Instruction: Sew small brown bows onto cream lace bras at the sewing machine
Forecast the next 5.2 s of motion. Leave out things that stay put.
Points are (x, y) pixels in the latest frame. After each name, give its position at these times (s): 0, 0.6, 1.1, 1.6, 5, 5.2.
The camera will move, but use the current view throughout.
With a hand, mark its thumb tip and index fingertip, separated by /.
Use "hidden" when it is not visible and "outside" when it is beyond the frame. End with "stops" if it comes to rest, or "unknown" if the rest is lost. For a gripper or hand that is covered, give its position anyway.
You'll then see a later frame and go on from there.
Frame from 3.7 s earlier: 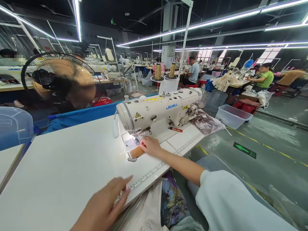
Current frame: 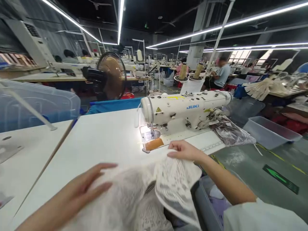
cream lace bra: (147, 186) (154, 144) (147, 138) (148, 137) hidden (155, 134)
right hand: (167, 155)/(171, 154) (157, 145)/(155, 140) (159, 140)/(154, 139) (162, 136)/(155, 137) (227, 126)/(224, 127) (222, 126)/(220, 127)

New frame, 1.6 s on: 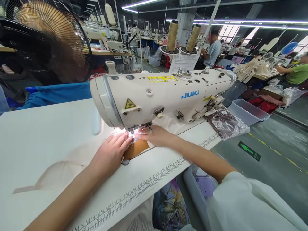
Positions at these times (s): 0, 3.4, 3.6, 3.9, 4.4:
cream lace bra: (126, 139) hidden (129, 135) (132, 136) (135, 138)
small brown bow: hidden (222, 115) (223, 116) (149, 147) (132, 139)
right hand: (147, 135)/(137, 138) (226, 117)/(222, 117) (223, 119)/(220, 120) (155, 148)/(152, 150) (137, 138)/(139, 142)

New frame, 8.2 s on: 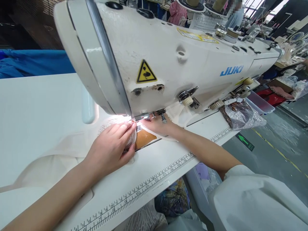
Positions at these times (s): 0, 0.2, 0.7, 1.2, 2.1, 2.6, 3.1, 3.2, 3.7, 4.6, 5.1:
right hand: (141, 117)/(144, 121) (141, 116)/(143, 121) (142, 119)/(140, 120) (144, 125)/(142, 125) (146, 127)/(144, 125) (146, 125)/(143, 125) (148, 125)/(143, 124) (148, 125)/(143, 125) (147, 124)/(146, 126) (142, 119)/(142, 122) (143, 119)/(143, 121)

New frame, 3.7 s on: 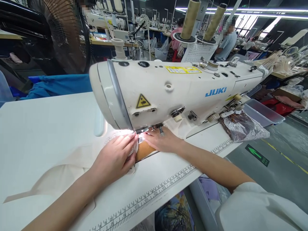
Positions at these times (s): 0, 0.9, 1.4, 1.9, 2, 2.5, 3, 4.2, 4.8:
right hand: (148, 136)/(147, 137) (144, 131)/(144, 134) (144, 131)/(145, 133) (144, 130)/(147, 134) (144, 129)/(146, 134) (142, 128)/(145, 133) (145, 131)/(145, 133) (147, 137)/(145, 136) (148, 136)/(147, 135)

